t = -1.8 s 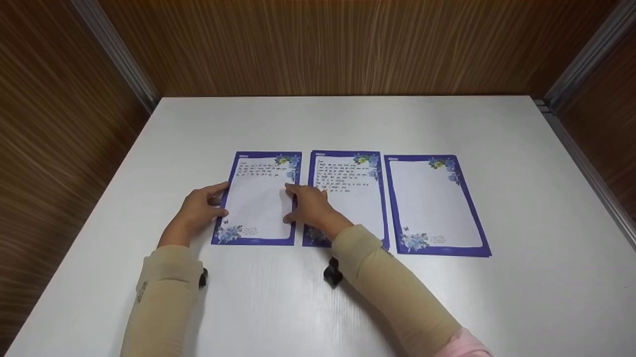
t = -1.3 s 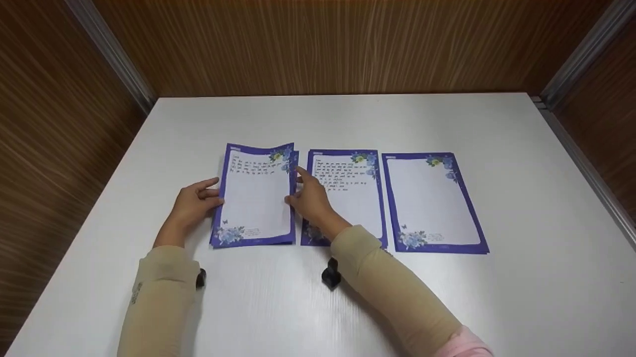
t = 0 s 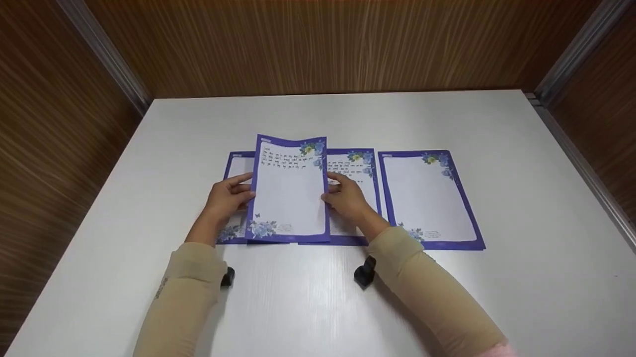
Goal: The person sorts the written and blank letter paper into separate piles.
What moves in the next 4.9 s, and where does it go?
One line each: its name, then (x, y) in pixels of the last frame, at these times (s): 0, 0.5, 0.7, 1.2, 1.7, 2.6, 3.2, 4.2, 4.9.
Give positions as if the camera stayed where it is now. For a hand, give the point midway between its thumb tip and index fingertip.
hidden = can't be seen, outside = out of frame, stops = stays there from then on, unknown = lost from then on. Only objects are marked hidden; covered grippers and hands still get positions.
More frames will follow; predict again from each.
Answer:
written letter paper with purple floral border: (289, 188) (309, 192) (317, 193) (331, 193) (340, 194) stops
left hand: (260, 182) (280, 183) (287, 184) (301, 185) (309, 186) (307, 190) (295, 181) (255, 175) (235, 182)
right hand: (331, 182) (349, 184) (355, 184) (369, 183) (380, 186) (386, 185) (376, 178) (330, 165) (298, 176)

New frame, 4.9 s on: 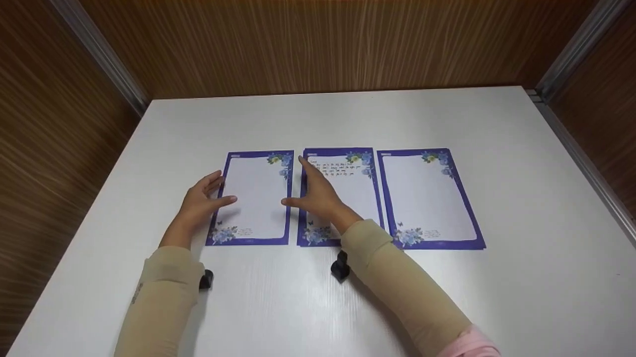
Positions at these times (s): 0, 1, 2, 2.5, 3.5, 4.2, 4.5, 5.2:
blank letter paper with purple floral border: (252, 196) (252, 196) (253, 196) (252, 196) (251, 198) (256, 182) (265, 178) (297, 174)
left hand: (234, 183) (233, 198) (234, 200) (234, 200) (221, 191) (225, 179) (235, 176) (265, 170)
right hand: (297, 177) (287, 197) (285, 201) (283, 201) (294, 179) (298, 169) (308, 166) (338, 162)

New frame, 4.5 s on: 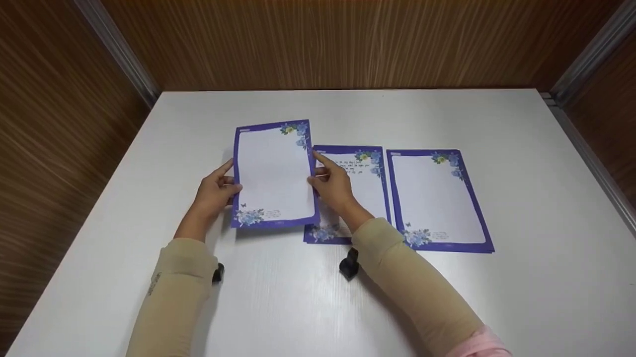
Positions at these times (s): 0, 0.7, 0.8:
blank letter paper with purple floral border: (274, 174) (306, 170) (312, 171)
left hand: (244, 170) (274, 166) (279, 165)
right hand: (317, 163) (347, 160) (352, 160)

